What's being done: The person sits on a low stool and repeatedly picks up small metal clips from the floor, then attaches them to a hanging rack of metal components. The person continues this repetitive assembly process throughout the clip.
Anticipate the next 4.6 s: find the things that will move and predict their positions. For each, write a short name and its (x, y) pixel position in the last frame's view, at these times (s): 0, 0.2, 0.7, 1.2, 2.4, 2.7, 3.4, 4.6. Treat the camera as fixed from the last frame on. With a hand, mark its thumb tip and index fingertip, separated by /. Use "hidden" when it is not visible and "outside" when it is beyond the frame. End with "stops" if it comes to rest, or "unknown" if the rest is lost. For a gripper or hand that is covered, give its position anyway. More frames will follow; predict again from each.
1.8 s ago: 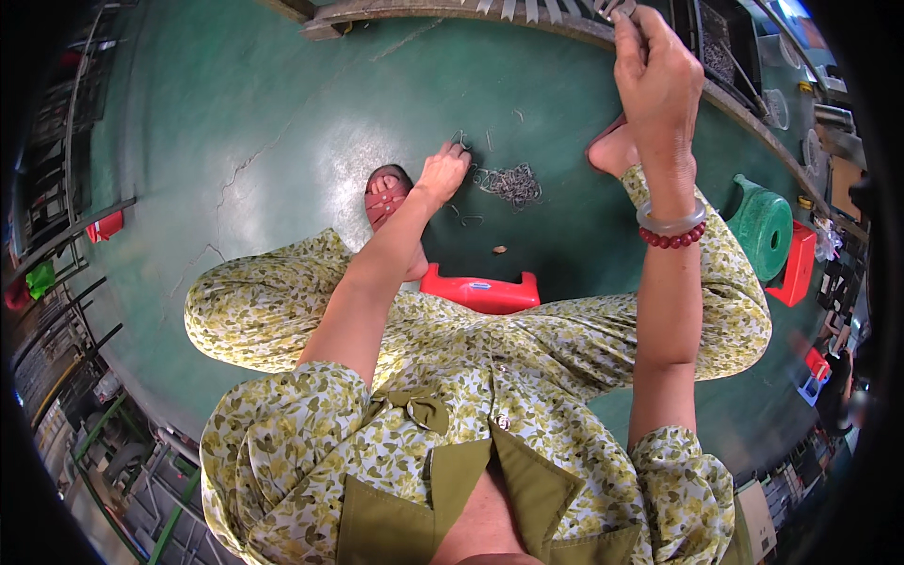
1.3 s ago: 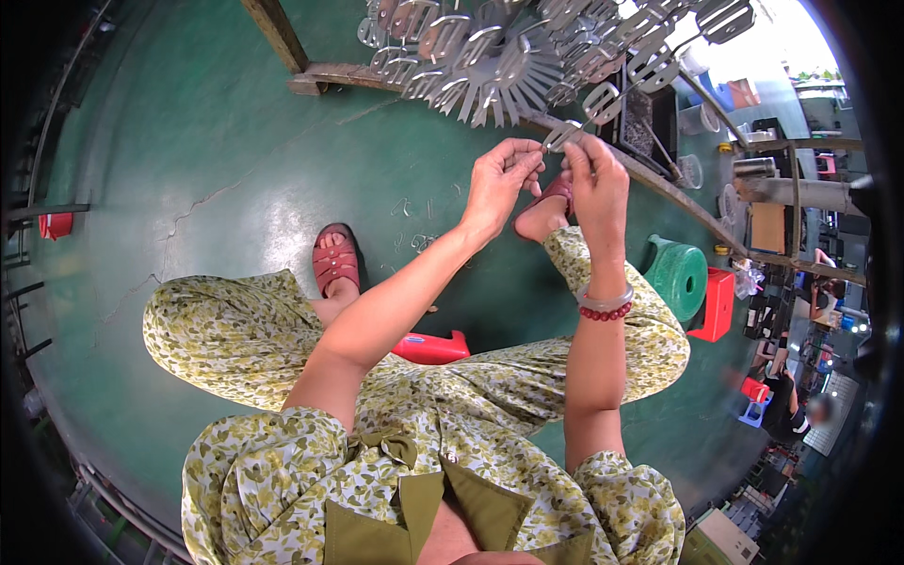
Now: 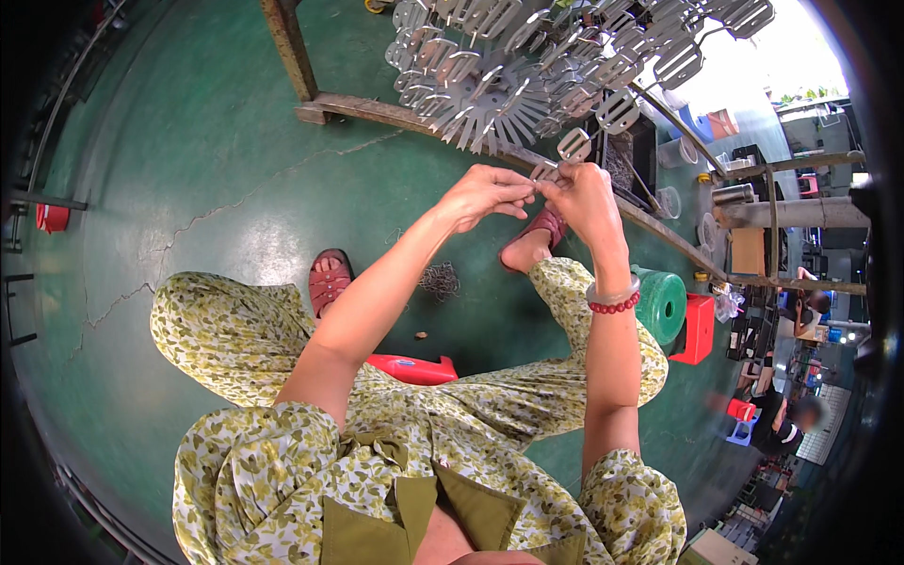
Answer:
spoked metal rack of slotted plates: (530, 68) (535, 66) (562, 35) (555, 45) (553, 50) (552, 33) (538, 51) (532, 72)
slotted metal plate: (545, 172) (550, 146) (556, 130) (553, 136) (546, 145) hidden hidden hidden
small curved wire clip: (535, 185) (539, 165) hidden hidden hidden hidden hidden hidden
left hand: (527, 189)/(532, 188) (487, 157)/(504, 156) (501, 133)/(510, 134) (495, 140)/(507, 143) (496, 149)/(508, 151) (493, 148)/(502, 145) (507, 151)/(510, 138) (394, 269)/(390, 264)
right hand: (545, 185)/(554, 185) (544, 159)/(553, 159) (547, 145)/(552, 144) (538, 152)/(546, 151) (539, 155)/(546, 154) (519, 174)/(526, 162) (544, 148)/(544, 162) (539, 132)/(546, 144)

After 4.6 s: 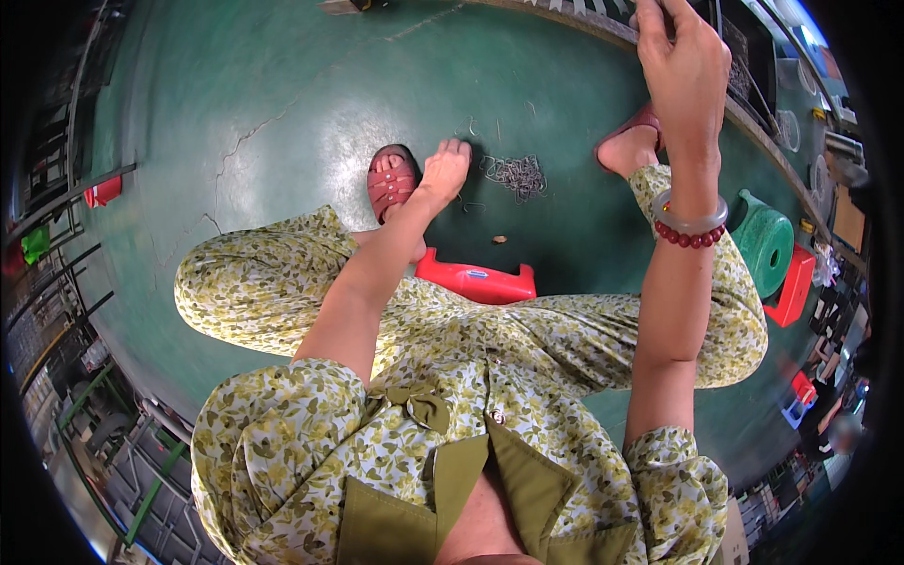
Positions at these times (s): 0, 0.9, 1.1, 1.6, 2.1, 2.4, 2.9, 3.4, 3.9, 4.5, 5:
spoked metal rack of slotted plates: (579, 7) (579, 7) (579, 7) (579, 7) outside hidden hidden hidden hidden hidden hidden
slotted metal plate: hidden (677, 33) (661, 38) (655, 41) (658, 4) (661, 2) (665, 7) (665, 18) (670, 26) hidden hidden
small curved wire clip: hidden (597, 112) (614, 45) (636, 55) (640, 27) (639, 23) (643, 31) hidden hidden hidden hidden
left hand: (468, 161)/(463, 155) (582, 107)/(585, 103) (602, 45)/(611, 48) (628, 60)/(635, 51) (574, 22)/(595, 22) (586, 8)/(601, 14) (587, 18)/(603, 18) (596, 35)/(610, 31) (608, 43)/(619, 43) (587, 31)/(594, 17) (548, 6)/(575, 1)
right hand: outside/(659, 13) (679, 48)/(672, 62) (662, 54)/(655, 69) (659, 54)/(665, 59) (646, 22)/(659, 25) (648, 19)/(663, 21) (650, 31)/(663, 33) (644, 36)/(661, 42) (649, 37)/(662, 38) (648, 64)/(659, 47) outside

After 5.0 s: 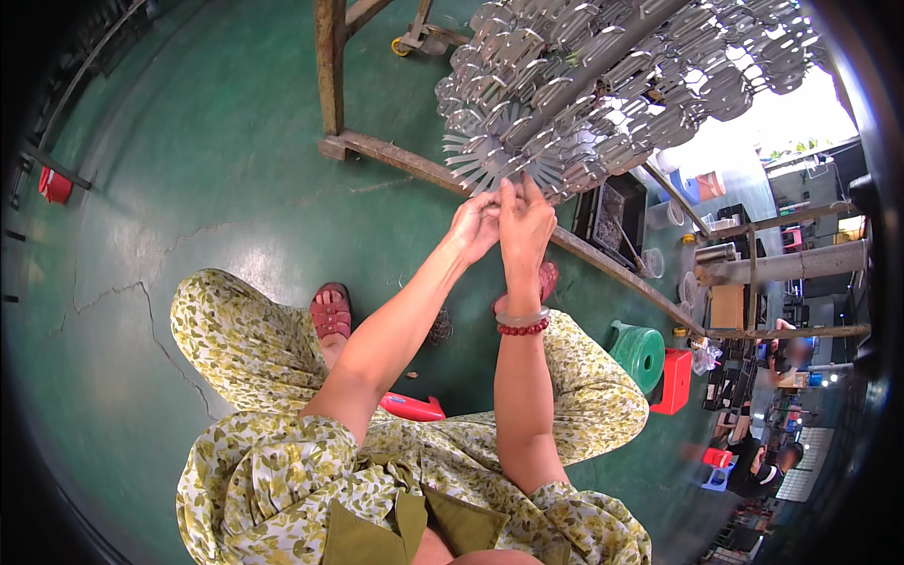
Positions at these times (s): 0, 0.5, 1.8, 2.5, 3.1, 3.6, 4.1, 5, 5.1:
spoked metal rack of slotted plates: (586, 88) (582, 101) hidden hidden (499, 197) stops
tangled bunch of metal clips: (439, 325) (439, 325) (439, 325) (420, 290) (408, 287) stops
slotted metal plate: hidden (524, 178) hidden hidden hidden (559, 189) (546, 217) (536, 216) (535, 214)
small curved wire clip: hidden hidden hidden hidden hidden (446, 264) (522, 223) stops
left hand: (493, 194)/(508, 192) (503, 196)/(515, 197) (422, 314)/(441, 300) (404, 303)/(403, 299) (430, 269)/(435, 268) (436, 268)/(440, 264) (518, 229)/(520, 228) (517, 239)/(515, 237) (518, 237)/(515, 237)
right hand: (504, 183)/(525, 175) (527, 179)/(531, 162) (552, 196)/(556, 197) (547, 189)/(552, 192) (551, 195)/(555, 197) (555, 194)/(557, 197) (548, 223)/(544, 232) (530, 224)/(536, 226) (530, 224)/(539, 226)

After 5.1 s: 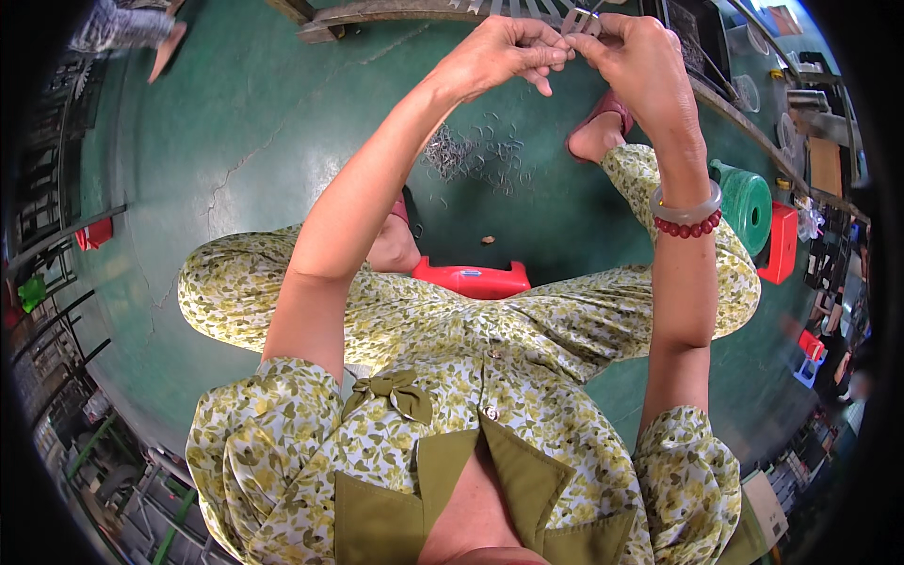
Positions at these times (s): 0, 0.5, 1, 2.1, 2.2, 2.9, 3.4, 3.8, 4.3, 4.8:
spoked metal rack of slotted plates: (516, 7) (516, 7) outside outside outside hidden outside (504, 14) outside outside
slotted metal plate: (581, 24) outside outside outside outside hidden hidden hidden hidden hidden
slotted metal plate: hidden hidden hidden hidden hidden hidden outside (605, 4) (611, 25) (622, 31)
small curved wire clip: (568, 45) (568, 19) (589, 3) hidden hidden hidden hidden hidden hidden hidden
left hand: (567, 60)/(565, 60) (493, 9)/(523, 17) outside (547, 9)/(555, 10) (548, 11)/(557, 10) (539, 14)/outside (554, 12)/outside (527, 53)/(529, 31) (509, 147)/(509, 142) (503, 140)/(503, 137)
right hand: (577, 38)/(594, 41) (575, 11)/(587, 15) outside (584, 6)/(600, 13) (588, 5)/(600, 13) (516, 8)/outside (584, 22)/(599, 19) (604, 16)/(624, 23) (603, 27)/(624, 40) (613, 33)/(630, 44)

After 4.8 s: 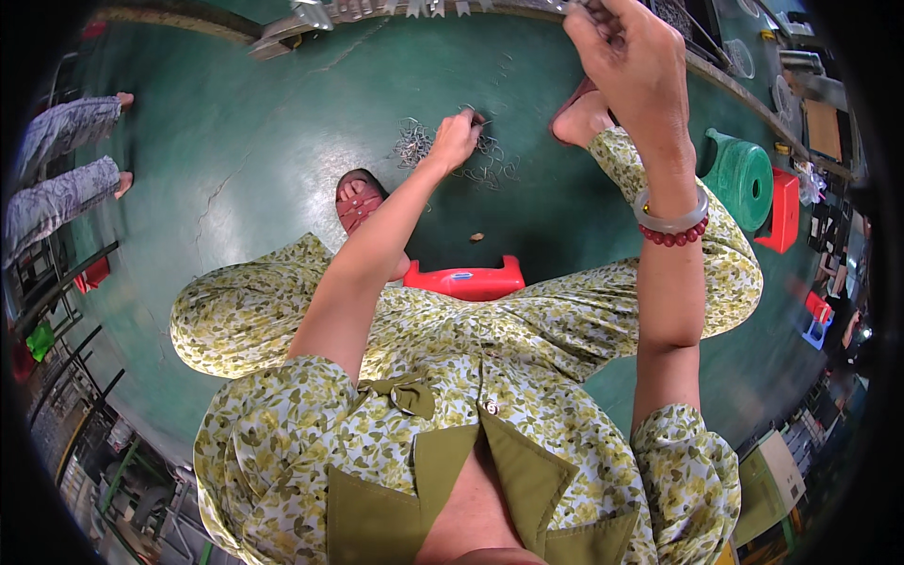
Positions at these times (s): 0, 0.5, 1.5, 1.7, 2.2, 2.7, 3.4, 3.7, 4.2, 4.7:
spoked metal rack of slotted plates: (424, 7) (424, 7) (424, 7) outside hidden outside stops
slotted metal plate: (590, 10) (580, 32) (584, 17) outside outside (558, 18) (553, 25) hidden hidden hidden
small curved wire clip: (477, 119) (558, 58) (569, 42) (555, 13) outside hidden hidden hidden hidden hidden
left hand: (479, 126)/(479, 122) (545, 55)/(553, 53) (510, 43)/(532, 40) outside outside (515, 41)/(534, 47) (447, 186)/(445, 186) (454, 177)/(449, 168) (463, 178)/(463, 175) (476, 134)/(477, 134)
right hand: (580, 13)/(602, 24) (594, 50)/(606, 52) (577, 29)/(594, 31) (561, 6)/(576, 5) outside (546, 37)/(560, 34) (561, 30)/(580, 33) (568, 28)/(585, 31) (575, 22)/(589, 26) (576, 28)/(593, 34)

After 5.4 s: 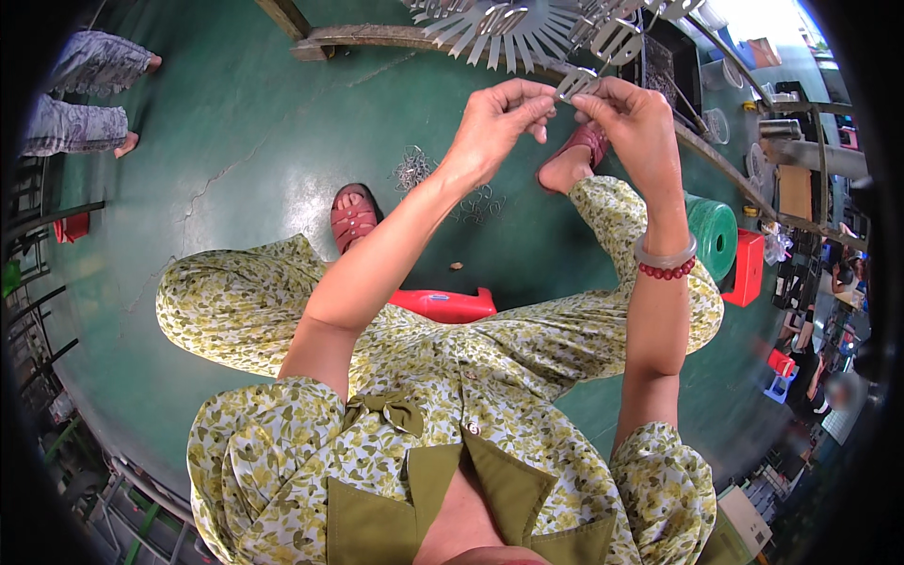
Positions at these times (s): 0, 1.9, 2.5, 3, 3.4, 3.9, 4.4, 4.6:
spoked metal rack of slotted plates: (516, 25) outside outside outside outside outside outside outside
slotted metal plate: (576, 85) (588, 30) (580, 32) hidden hidden hidden hidden hidden
small curved wire clip: (558, 97) (566, 45) hidden hidden hidden hidden hidden hidden
left hand: (551, 102)/(554, 97) (528, 44)/(542, 46) (534, 50)/(548, 51) (538, 51)/(541, 41) (521, 34)/(534, 36) (542, 55)/(542, 41) (534, 42)/(530, 31) (543, 52)/(534, 31)
right hand: (579, 100)/(581, 104) (573, 43)/(585, 40) (574, 40)/(587, 45) (540, 80)/(552, 51) (497, 32)/(506, 13) (558, 46)/(557, 53) (576, 44)/(580, 43) (582, 41)/(589, 42)

